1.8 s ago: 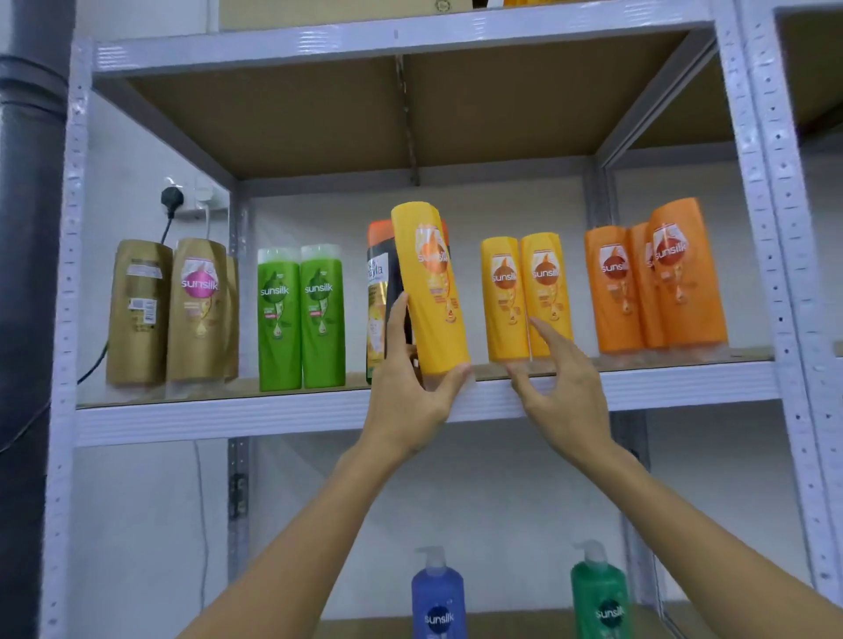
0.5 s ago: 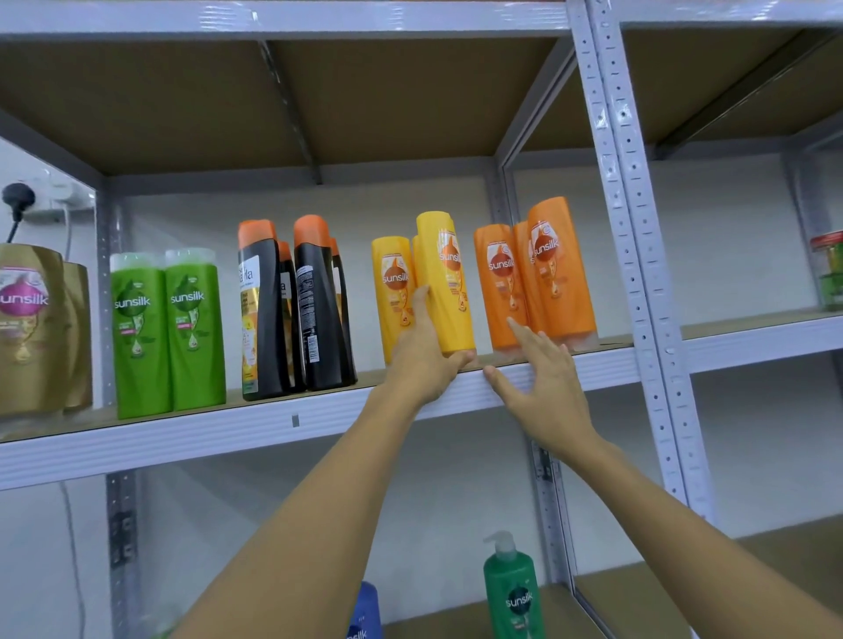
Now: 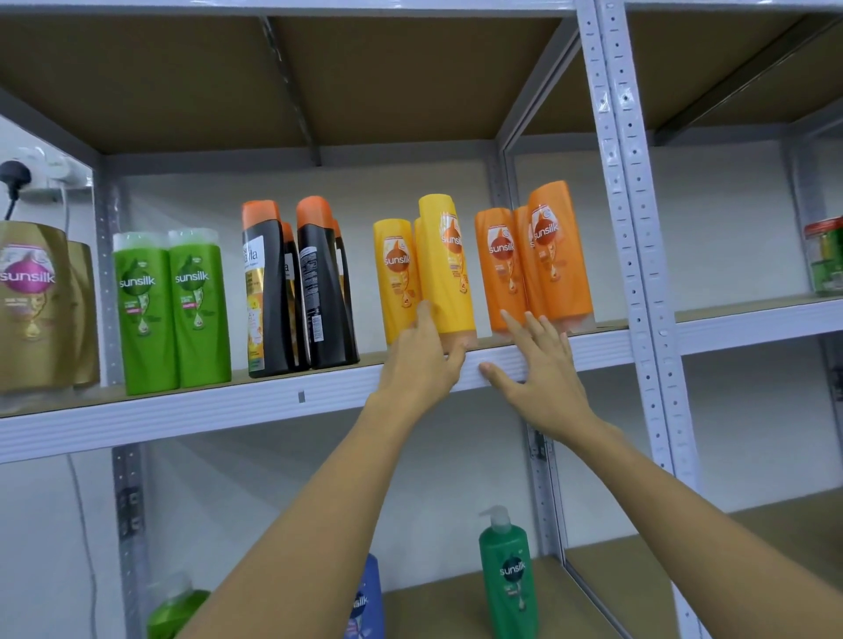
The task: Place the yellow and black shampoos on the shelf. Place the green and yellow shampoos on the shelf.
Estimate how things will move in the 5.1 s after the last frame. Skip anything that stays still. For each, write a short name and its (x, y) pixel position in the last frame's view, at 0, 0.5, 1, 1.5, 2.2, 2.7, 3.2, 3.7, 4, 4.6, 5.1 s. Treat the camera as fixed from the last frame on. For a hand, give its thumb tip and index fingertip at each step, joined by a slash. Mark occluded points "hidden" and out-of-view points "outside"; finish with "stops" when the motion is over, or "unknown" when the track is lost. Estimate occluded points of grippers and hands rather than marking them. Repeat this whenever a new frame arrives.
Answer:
left hand: (466, 339)/(430, 297) (422, 454)/(408, 395) outside outside outside outside outside outside outside outside outside
right hand: (484, 359)/(505, 307) (480, 439)/(491, 381) outside outside outside outside outside outside outside outside outside

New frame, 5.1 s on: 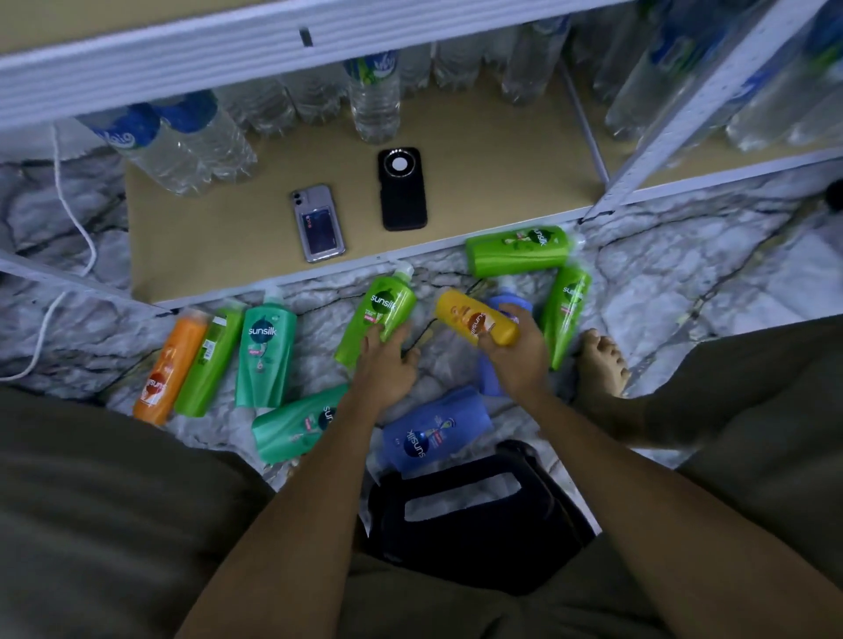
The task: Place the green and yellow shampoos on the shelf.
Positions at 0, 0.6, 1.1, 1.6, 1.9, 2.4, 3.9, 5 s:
yellow Sunsilk bottle: (477, 318) (605, 319) (646, 322) (643, 308) (643, 306) (639, 306) hidden hidden
slim green Sunsilk bottle: (565, 312) (565, 312) (565, 312) (575, 308) (572, 311) (578, 311) outside hidden
left hand: (416, 348)/(408, 317) (512, 328)/(505, 294) (564, 327)/(558, 294) (575, 332)/(579, 290) (567, 348)/(575, 297) (571, 357)/(571, 293) unknown
right hand: (480, 334)/(498, 310) (620, 290)/(639, 271) (648, 289)/(649, 272) (632, 299)/(651, 262) (637, 294)/(655, 261) (631, 299)/(651, 260) unknown

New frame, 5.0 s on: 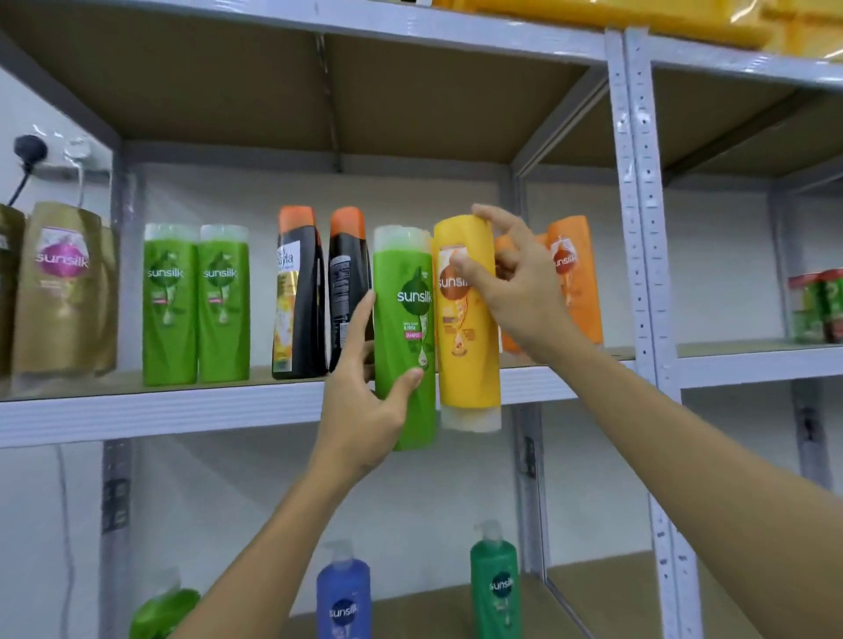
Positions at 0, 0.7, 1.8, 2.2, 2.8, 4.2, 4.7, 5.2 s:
yellow Sunsilk bottle: (466, 323) (428, 286) (427, 287) stops
slim green Sunsilk bottle: (404, 336) (383, 276) (383, 277) (380, 277) (350, 281) (117, 294) stops
left hand: (421, 371)/(375, 294) (402, 309)/(360, 242) (404, 327)/(357, 250) (399, 328)/(351, 251) (375, 334)/(326, 251) (162, 351)/(107, 283) (161, 359)/(116, 301) (119, 456)/(119, 416)
right hand: (457, 256)/(473, 214) (408, 262)/(433, 214) (417, 334)/(448, 284) (418, 336)/(446, 287) (398, 363)/(425, 315) (199, 391)/(217, 340) (199, 394)/(217, 341) (195, 447)/(209, 392)

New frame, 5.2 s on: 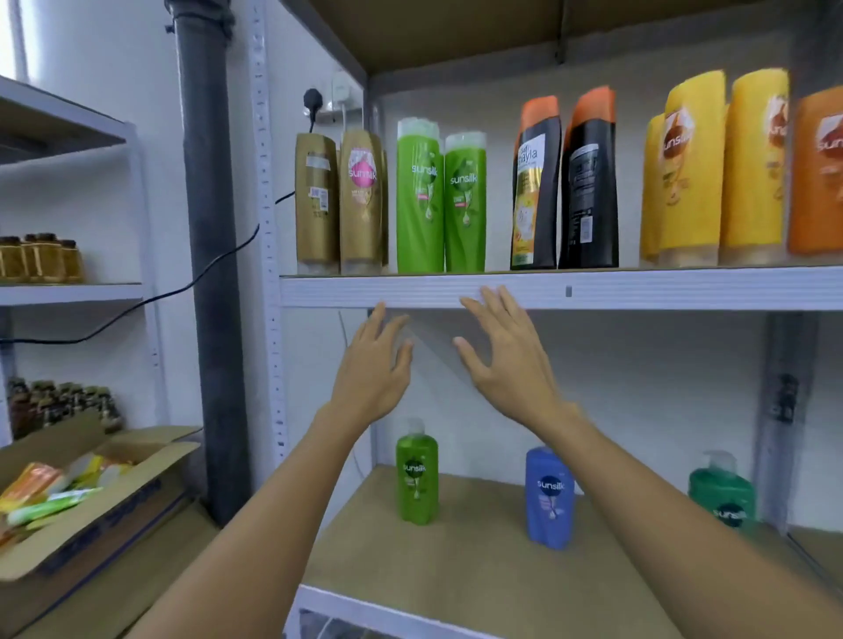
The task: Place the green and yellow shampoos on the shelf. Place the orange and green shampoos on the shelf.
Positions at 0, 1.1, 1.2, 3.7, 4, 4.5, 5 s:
left hand: (405, 339)/(401, 311) outside outside outside outside outside outside
right hand: (459, 338)/(466, 295) outside outside outside outside outside outside

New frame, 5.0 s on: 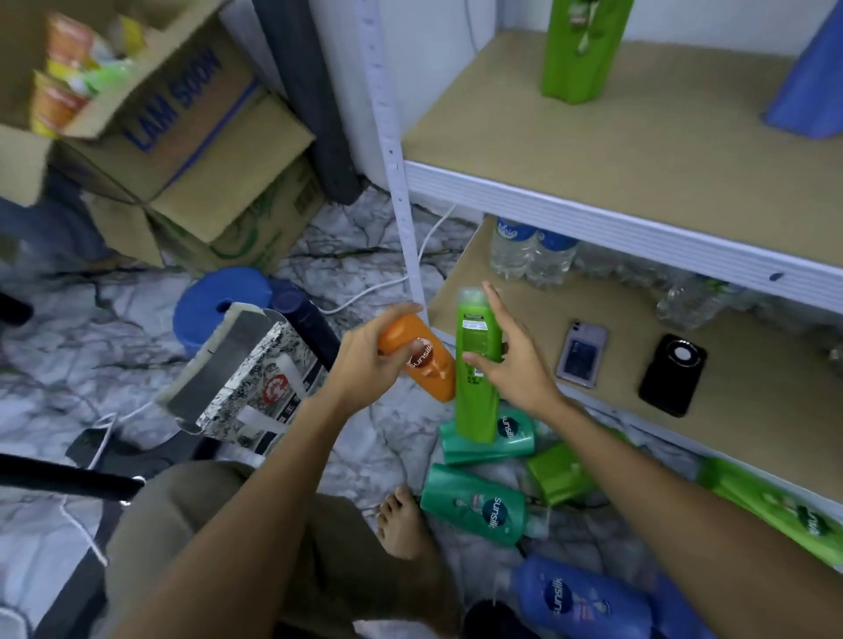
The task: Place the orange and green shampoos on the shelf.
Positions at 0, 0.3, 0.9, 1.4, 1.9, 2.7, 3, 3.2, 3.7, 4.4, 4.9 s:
orange Sunsilk bottle: (420, 357) (441, 297) hidden hidden hidden hidden hidden hidden hidden hidden hidden
slim green Sunsilk bottle: (477, 365) (516, 337) hidden hidden hidden hidden hidden hidden hidden hidden hidden
left hand: (421, 342)/(419, 310) (440, 250)/(456, 211) unknown
right hand: (463, 358)/(489, 282) (493, 315)/(537, 209) unknown

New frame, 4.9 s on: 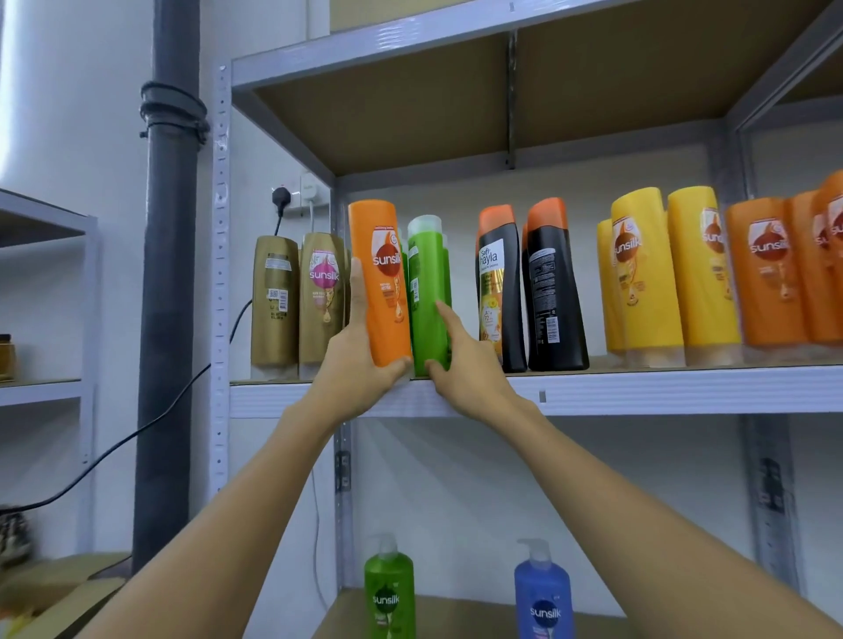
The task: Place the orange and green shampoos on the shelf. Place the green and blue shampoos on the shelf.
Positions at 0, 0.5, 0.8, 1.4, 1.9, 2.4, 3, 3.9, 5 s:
orange Sunsilk bottle: (382, 291) (494, 287) (614, 280) (754, 253) (770, 262) (782, 266) (782, 266) hidden hidden
left hand: (412, 352)/(354, 261) (540, 364)/(475, 266) (695, 357)/(611, 257) outside/(773, 222) outside/(782, 239) (827, 343)/(776, 284) (751, 611)/(724, 554) outside outside
right hand: (429, 360)/(442, 294) (616, 370)/(632, 314) (738, 388)/(770, 318) outside outside outside (835, 606)/outside outside outside

